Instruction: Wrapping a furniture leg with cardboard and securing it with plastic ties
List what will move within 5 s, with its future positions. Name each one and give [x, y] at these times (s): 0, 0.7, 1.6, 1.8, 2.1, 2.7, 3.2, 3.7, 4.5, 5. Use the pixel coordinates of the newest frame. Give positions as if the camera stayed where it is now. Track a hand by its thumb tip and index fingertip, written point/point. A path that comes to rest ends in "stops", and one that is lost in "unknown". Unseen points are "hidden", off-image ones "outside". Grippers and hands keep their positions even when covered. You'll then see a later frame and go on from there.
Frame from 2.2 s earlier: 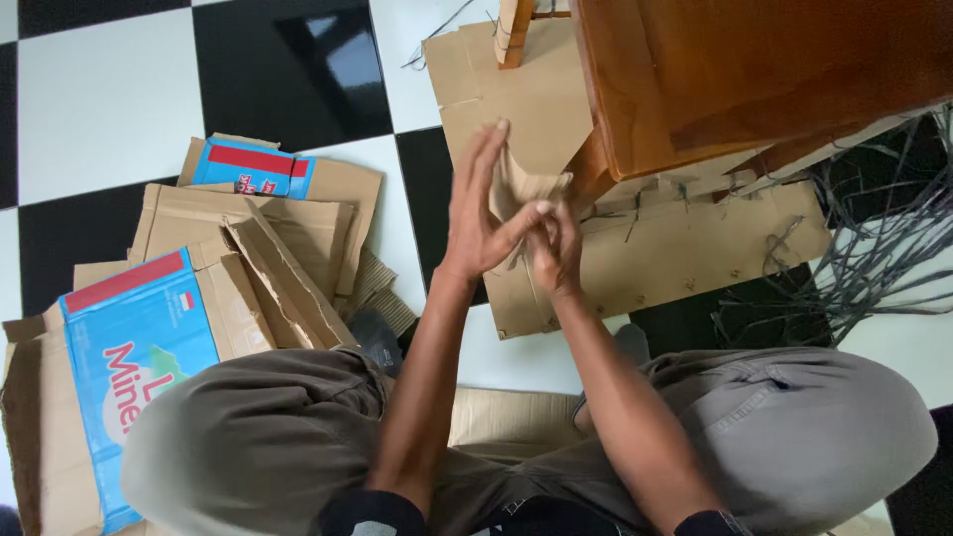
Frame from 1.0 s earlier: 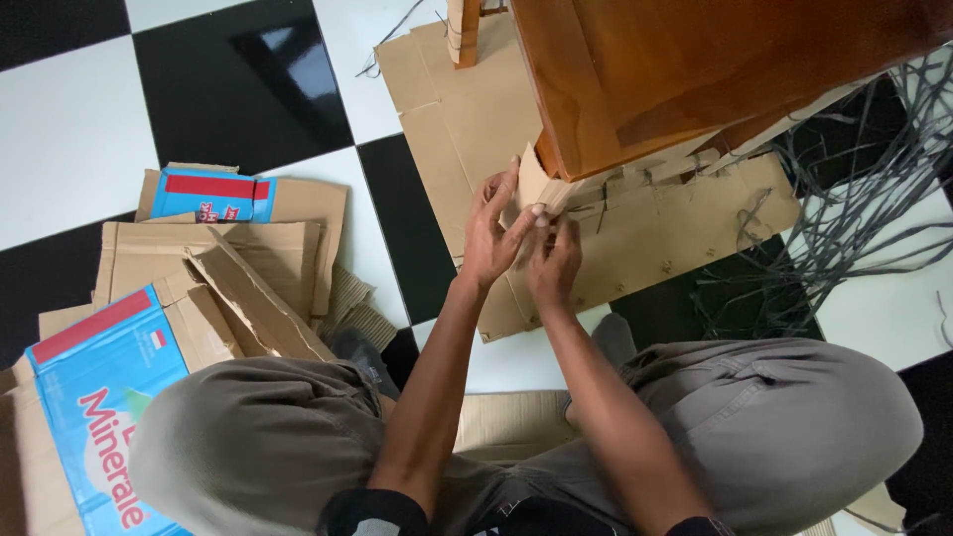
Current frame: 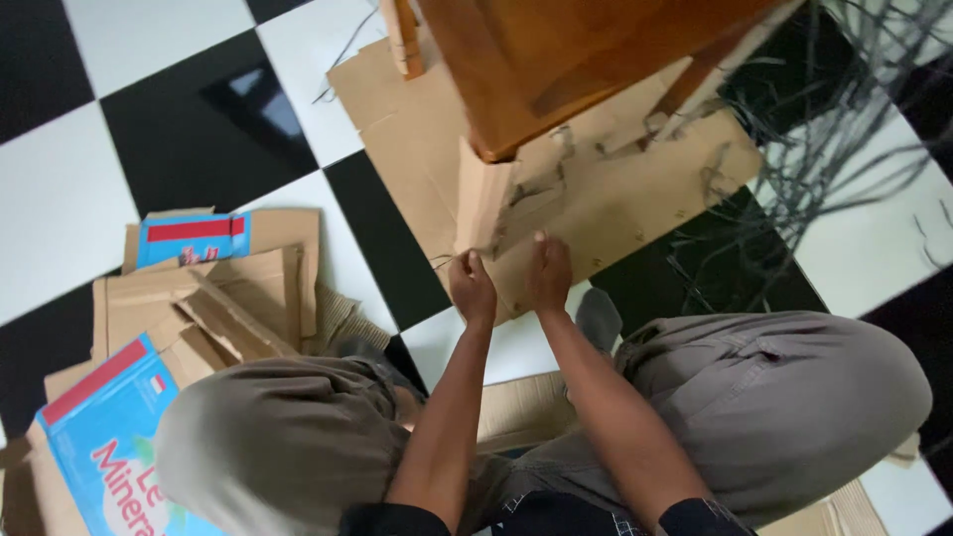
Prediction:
dark gray plastic tie: hidden hidden hidden hidden hidden hidden [749, 219] [740, 218] [653, 272] [621, 295]
left hand: [474, 252]/[472, 253] [663, 373]/[659, 322] [671, 401]/[680, 380] [659, 390]/[665, 362] [635, 345]/[634, 315] [596, 354]/[621, 316] [609, 371]/[635, 332] [598, 365]/[624, 325] [619, 286]/[606, 285] [617, 278]/[615, 281]
right hand: [539, 236]/[538, 242] [647, 297]/[634, 310] [664, 362]/[651, 372] [683, 363]/[673, 370] [704, 332]/[702, 339] [741, 275]/[762, 272] [748, 232]/[794, 207] [743, 230]/[748, 226] [655, 282]/[651, 285] [634, 312]/[627, 313]

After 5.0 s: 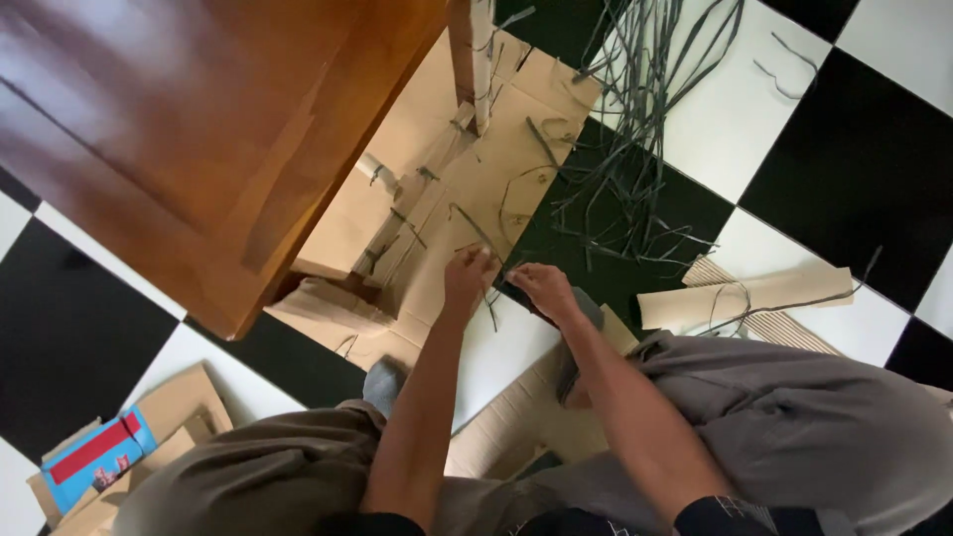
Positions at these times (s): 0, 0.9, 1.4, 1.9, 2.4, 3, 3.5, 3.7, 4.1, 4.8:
folded brown cardboard piece: [331, 310] [331, 310] [331, 310] [331, 310] [331, 310] [256, 251] [268, 247] [267, 248] [239, 253] [212, 285]
dark gray plastic tie: [496, 264] [472, 259] [469, 250] [469, 230] [386, 195] [333, 199] [322, 194] [321, 203] hidden hidden
left hand: [485, 250]/[487, 251] [463, 256]/[461, 271] [465, 255]/[469, 254] [460, 262]/[463, 264] [360, 240]/[326, 259] [320, 219]/[245, 214] [328, 211]/[261, 207] [325, 214]/[267, 209] [312, 228]/[264, 208] [244, 233]/[248, 217]
right hand: [510, 276]/[509, 277] [484, 240]/[486, 253] [466, 236]/[475, 241] [474, 192]/[469, 197] [375, 182]/[387, 181] [344, 195]/[347, 192] [320, 185]/[324, 177] [321, 206]/[313, 196] [259, 274]/[272, 228] [229, 283]/[250, 261]

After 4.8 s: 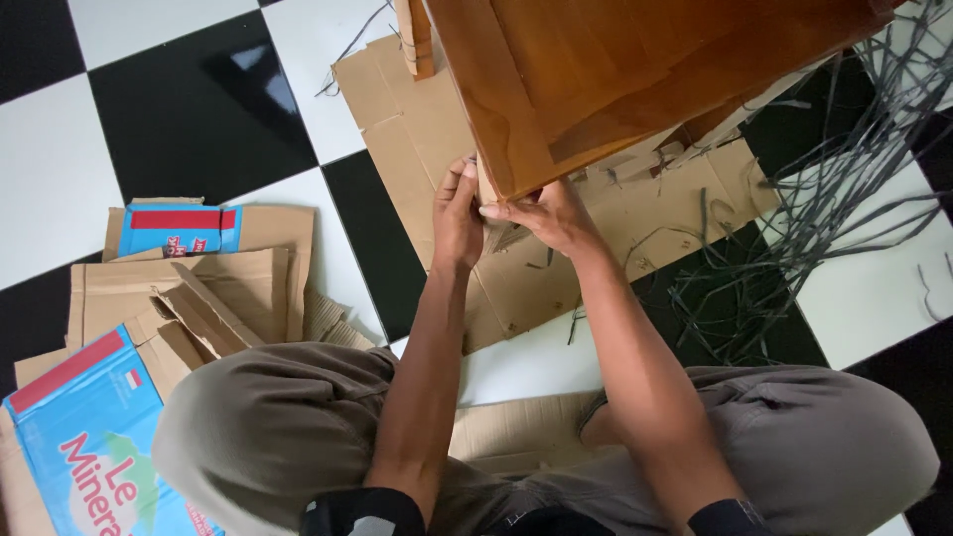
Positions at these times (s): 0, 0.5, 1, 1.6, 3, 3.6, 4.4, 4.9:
folded brown cardboard piece: [493, 205] [497, 205] [499, 209] [503, 215] [523, 217] stops
dark gray plastic tie: hidden hidden [476, 164] [471, 161] [468, 157] [458, 172] [467, 179] [496, 191]
left hand: [470, 168]/[477, 157] [463, 164]/[471, 178] [456, 162]/[457, 150] [473, 170]/[478, 167] [472, 164]/[481, 172] [445, 171]/[454, 166] [437, 176]/[446, 168] [472, 190]/[472, 192]
right hand: [479, 208]/[512, 202] [484, 212]/[511, 201] [488, 208]/[512, 188] [492, 210]/[511, 194] [560, 192]/[562, 159] [561, 188]/[559, 160] [527, 198]/[537, 189] [525, 198]/[530, 203]

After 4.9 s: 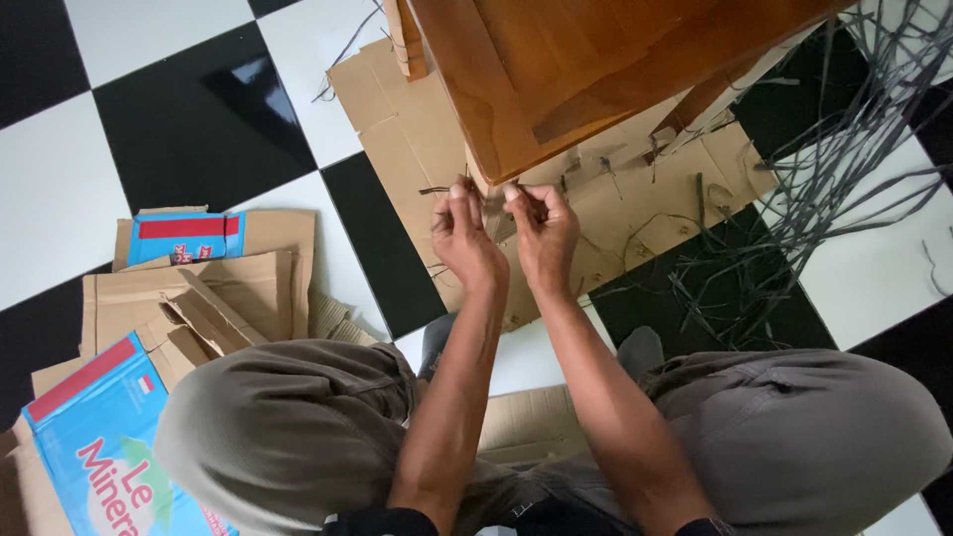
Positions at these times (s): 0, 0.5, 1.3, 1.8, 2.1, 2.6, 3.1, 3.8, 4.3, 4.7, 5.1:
left hand: [456, 189]/[456, 190] [474, 198]/[473, 202] [472, 198]/[466, 210] [469, 202]/[460, 215] [475, 208]/[466, 215] [477, 206]/[468, 215] [478, 211]/[475, 223] [499, 221]/[498, 235] [467, 209]/[459, 209] [489, 220]/[477, 221] [496, 213]/[491, 216]
right hand: [508, 194]/[513, 199] [503, 198]/[504, 200] [496, 201]/[495, 202] stops

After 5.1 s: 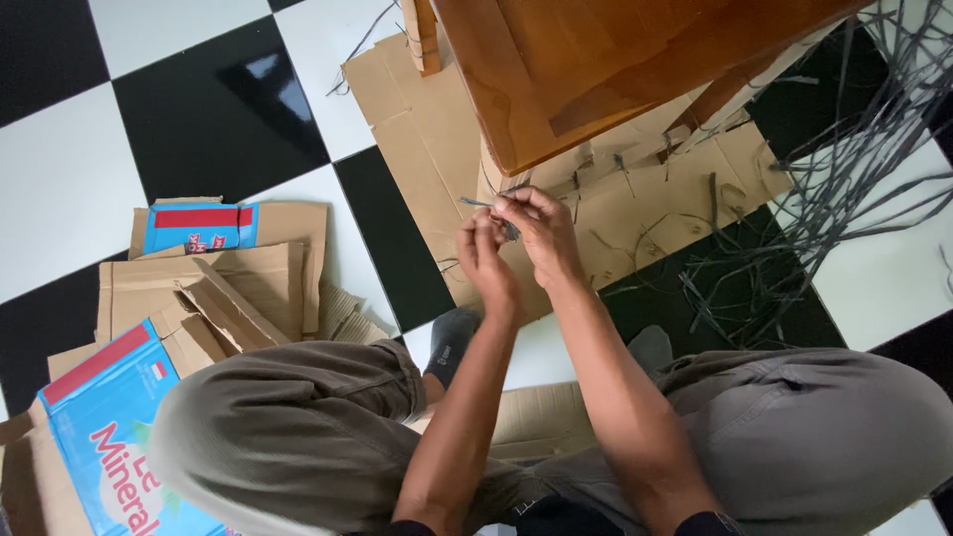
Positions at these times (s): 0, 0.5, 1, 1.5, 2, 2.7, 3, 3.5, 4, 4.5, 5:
dark gray plastic tie: [488, 204] [490, 196] [492, 192] [495, 193] [497, 199] [493, 193] [495, 191] stops
left hand: [501, 211]/[496, 214] [487, 195]/[489, 204] [489, 191]/[490, 195] [492, 193]/[490, 194] [501, 208]/[499, 208] [498, 203]/[491, 204] [500, 200]/[493, 201] [484, 184]/[491, 197] [488, 187]/[493, 193] [488, 193]/[493, 191] [496, 203]/[494, 186]
right hand: [494, 200]/[499, 202] [498, 200]/[505, 198] [499, 205]/[499, 207] [506, 213]/[503, 220] [512, 210]/[508, 207] [507, 206]/[499, 204] stops

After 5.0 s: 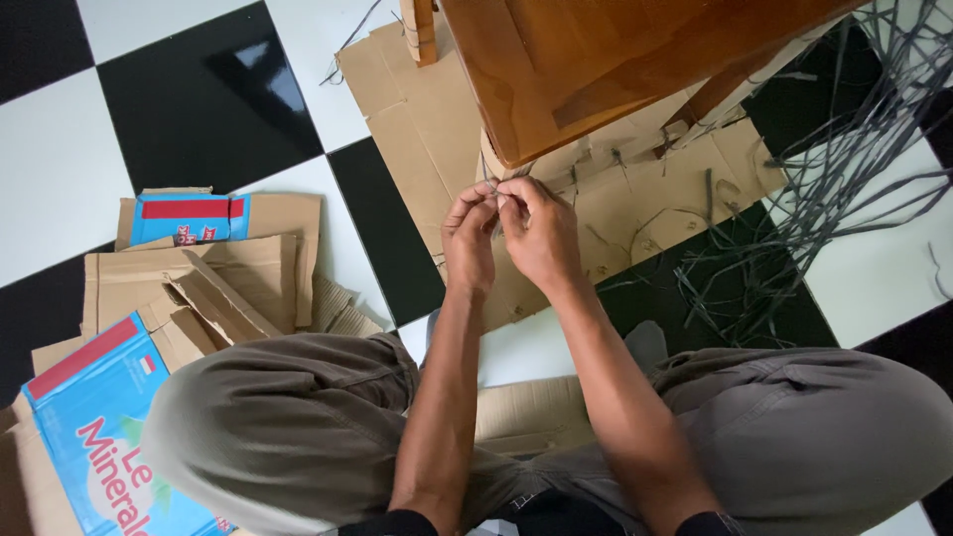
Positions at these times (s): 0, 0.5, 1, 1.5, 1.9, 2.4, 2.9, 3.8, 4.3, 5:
left hand: [496, 200]/[493, 183] [496, 199]/[489, 193] [475, 174]/[479, 183] [477, 167]/[481, 175] [469, 161]/[475, 170] [482, 185]/[489, 193] [485, 189]/[492, 198] [491, 190]/[489, 195] [493, 190]/[488, 194] [486, 182]/[490, 178]
right hand: [505, 200]/[499, 193] [511, 201]/[504, 192] [528, 182]/[526, 174] [522, 199]/[514, 191] [526, 183]/[516, 178] [535, 184]/[520, 178] [525, 189]/[516, 183] [502, 193]/[487, 180] stops

